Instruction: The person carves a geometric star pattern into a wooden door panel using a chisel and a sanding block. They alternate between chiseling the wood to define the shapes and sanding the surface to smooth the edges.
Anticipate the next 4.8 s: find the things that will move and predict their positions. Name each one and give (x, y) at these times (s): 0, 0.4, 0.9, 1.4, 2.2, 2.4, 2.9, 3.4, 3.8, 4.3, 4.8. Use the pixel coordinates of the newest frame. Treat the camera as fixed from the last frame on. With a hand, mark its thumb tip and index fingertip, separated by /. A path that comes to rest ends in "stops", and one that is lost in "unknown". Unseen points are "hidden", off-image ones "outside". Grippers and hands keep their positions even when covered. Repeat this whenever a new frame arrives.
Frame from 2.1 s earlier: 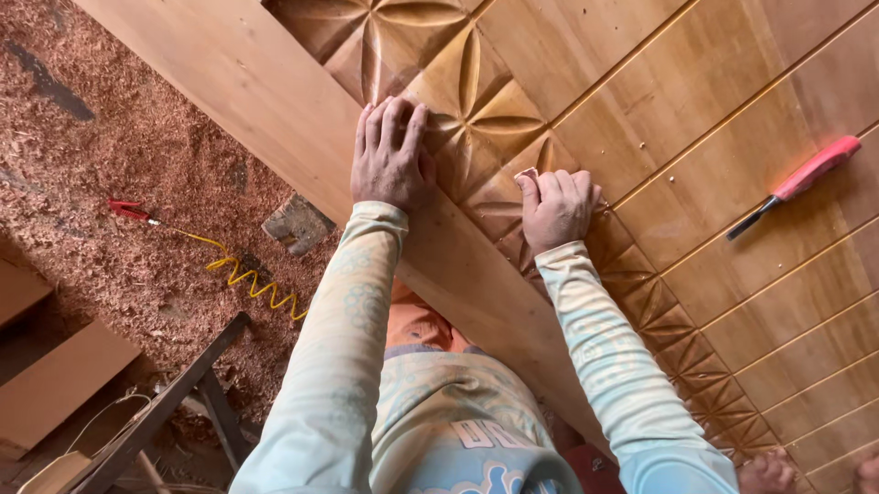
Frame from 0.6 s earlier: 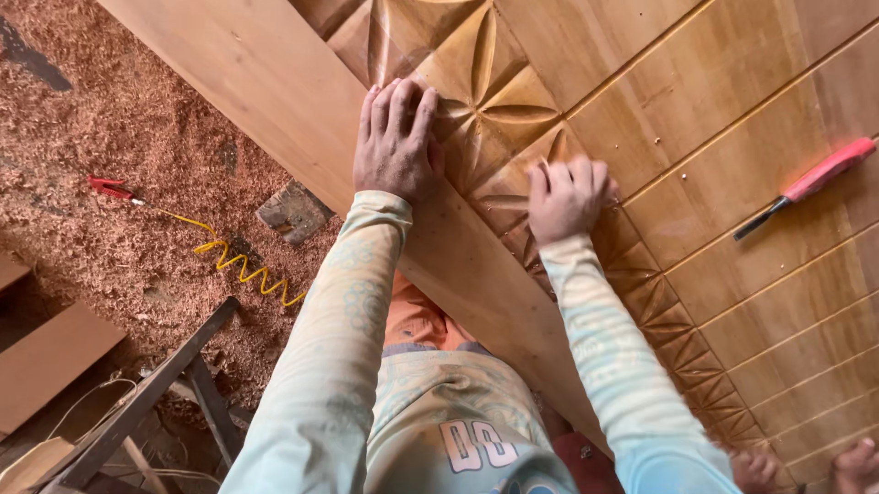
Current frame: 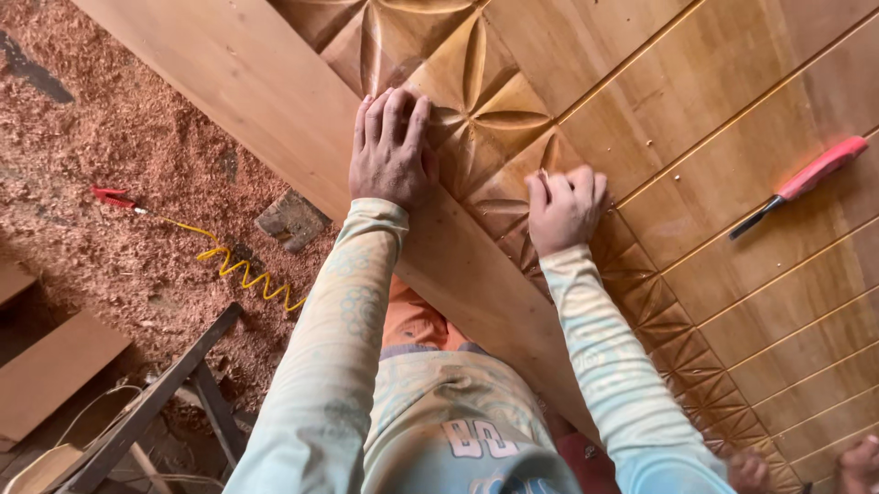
small folded piece of sandpaper: (541, 174) (525, 155) (531, 173) (536, 161) (545, 141) (537, 153) (546, 129) (545, 130) (544, 130) (521, 154) (529, 165)
left hand: (423, 150)/(422, 98) (423, 152)/(424, 103) (421, 153)/(424, 102) (421, 149)/(424, 101) (415, 149)/(416, 98) (419, 145)/(418, 93) (410, 152)/(416, 110) (411, 150)/(414, 113) (405, 156)/(409, 118) stops
right hand: (525, 172)/(542, 185) (518, 162)/(533, 176) (525, 166)/(533, 183) (535, 155)/(538, 169) (543, 139)/(538, 160) (537, 141)/(533, 152) (534, 127)/(526, 141) (530, 126)/(521, 141) (532, 126)/(528, 138) (518, 144)/(514, 160) (523, 161)/(523, 173)

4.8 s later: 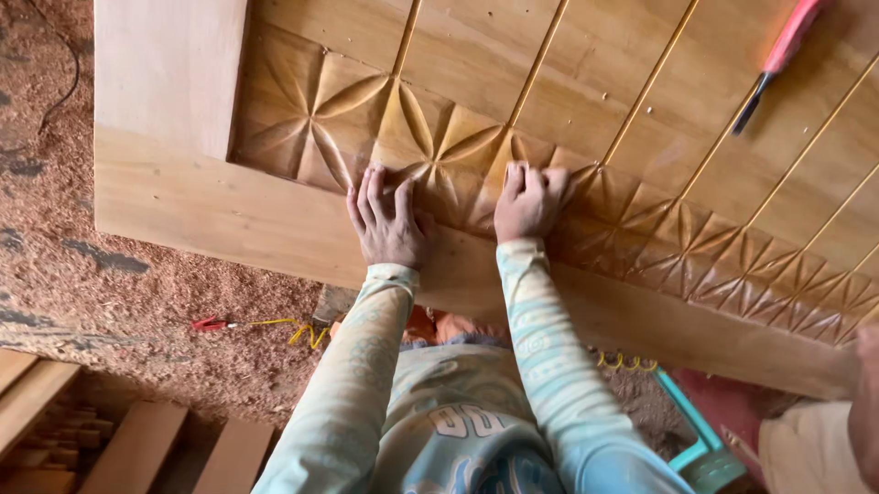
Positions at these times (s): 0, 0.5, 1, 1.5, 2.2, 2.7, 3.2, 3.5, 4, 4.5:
small folded piece of sandpaper: (519, 165) (513, 137) (527, 165) (533, 161) (541, 155) (495, 131) (484, 127) (499, 142) (470, 156) (502, 144)
left hand: (417, 213)/(406, 181) (418, 209)/(406, 182) (418, 208)/(405, 179) (422, 213)/(408, 182) (429, 210)/(412, 177) (428, 208)/(409, 175) (420, 196)/(407, 170) (387, 145)/(322, 120) (391, 140)/(328, 114) (392, 140)/(330, 113)
right hand: (512, 165)/(517, 172) (508, 145)/(518, 158) (518, 156)/(529, 166) (530, 169)/(539, 174) (538, 154)/(545, 170) (499, 142)/(503, 132) (486, 131)/(492, 120) (495, 144)/(506, 133) (478, 157)/(486, 149) (496, 150)/(509, 143)

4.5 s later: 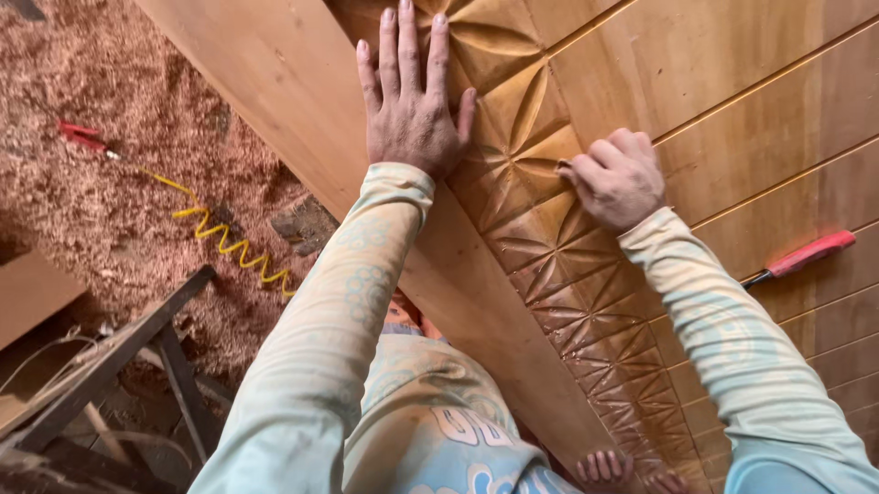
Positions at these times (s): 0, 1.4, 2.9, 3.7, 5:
small folded piece of sandpaper: (563, 166) (574, 160) (538, 155) (559, 159) (541, 164)

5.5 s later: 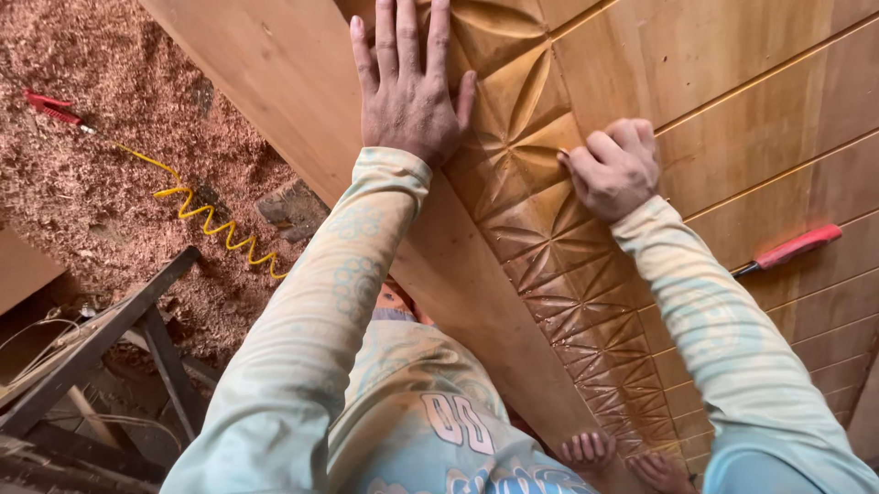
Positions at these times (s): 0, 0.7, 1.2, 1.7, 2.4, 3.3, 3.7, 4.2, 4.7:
small folded piece of sandpaper: (563, 154) (549, 150) (530, 152) (557, 160) (466, 212) (514, 89) hidden hidden hidden
left hand: (469, 75)/outside (470, 76)/outside (466, 78)/outside (466, 79)/outside (448, 91)/(424, 17) (513, 98)/(504, 88) (532, 87)/(533, 68) (536, 86)/(544, 74) (536, 88)/(545, 80)
right hand: (550, 151)/(569, 161) (540, 150)/(558, 157) (532, 159)/(552, 160) (547, 166)/(564, 162) (474, 216)/(488, 220) (578, 205)/(634, 216) (574, 201)/(629, 210) (580, 189)/(635, 199) (580, 183)/(632, 196)

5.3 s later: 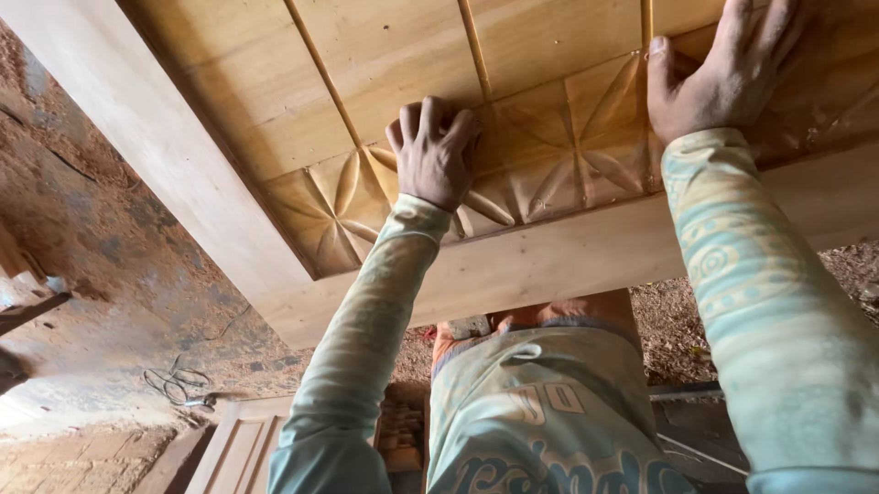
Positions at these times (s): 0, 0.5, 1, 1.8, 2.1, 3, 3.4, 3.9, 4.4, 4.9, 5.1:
small folded piece of sandpaper: hidden hidden hidden hidden hidden (560, 297) (712, 290) (722, 268) (716, 279) (631, 225) (616, 258)
left hand: (468, 142)/(473, 128) (469, 144)/(469, 131) (472, 138)/(473, 124) (474, 135)/(474, 121) (476, 130)/(475, 117) (567, 287)/(568, 282) (523, 267)/(475, 235) (648, 311)/(616, 251) (448, 269)/(404, 258) (463, 258)/(411, 270) (459, 256)/(408, 265)
right hand: (663, 49)/outside (676, 45)/outside (673, 45)/outside (676, 44)/outside (684, 37)/outside (581, 344)/(568, 321) (747, 298)/(726, 282) (746, 279)/(737, 269) (731, 286)/(728, 266) (646, 224)/(634, 216) (627, 256)/(615, 244)

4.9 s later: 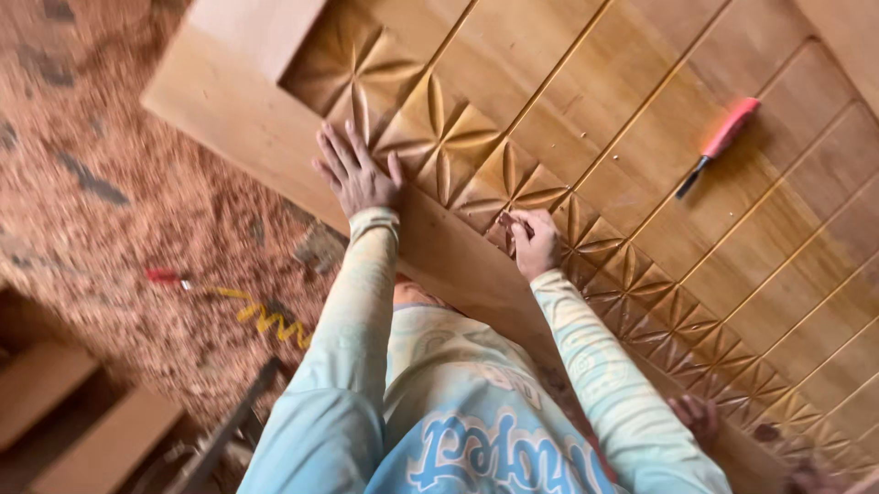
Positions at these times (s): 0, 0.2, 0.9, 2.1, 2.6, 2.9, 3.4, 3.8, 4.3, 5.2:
small folded piece of sandpaper: (507, 218) (495, 227) (499, 192) (499, 190) (501, 190) (495, 189) (489, 189) (497, 194) (471, 192) (496, 190)
left hand: (393, 154)/(344, 121) (390, 150)/(347, 115) (394, 144)/(361, 115) (399, 144)/(367, 116) stops
right hand: (514, 223)/(514, 214) (501, 229)/(503, 218) (495, 196)/(506, 193) (495, 196)/(508, 192) (499, 196)/(511, 194) (488, 194)/(500, 192) (484, 196)/(494, 190) (487, 196)/(498, 190) (471, 197)/(481, 192) (487, 191)/(495, 186)

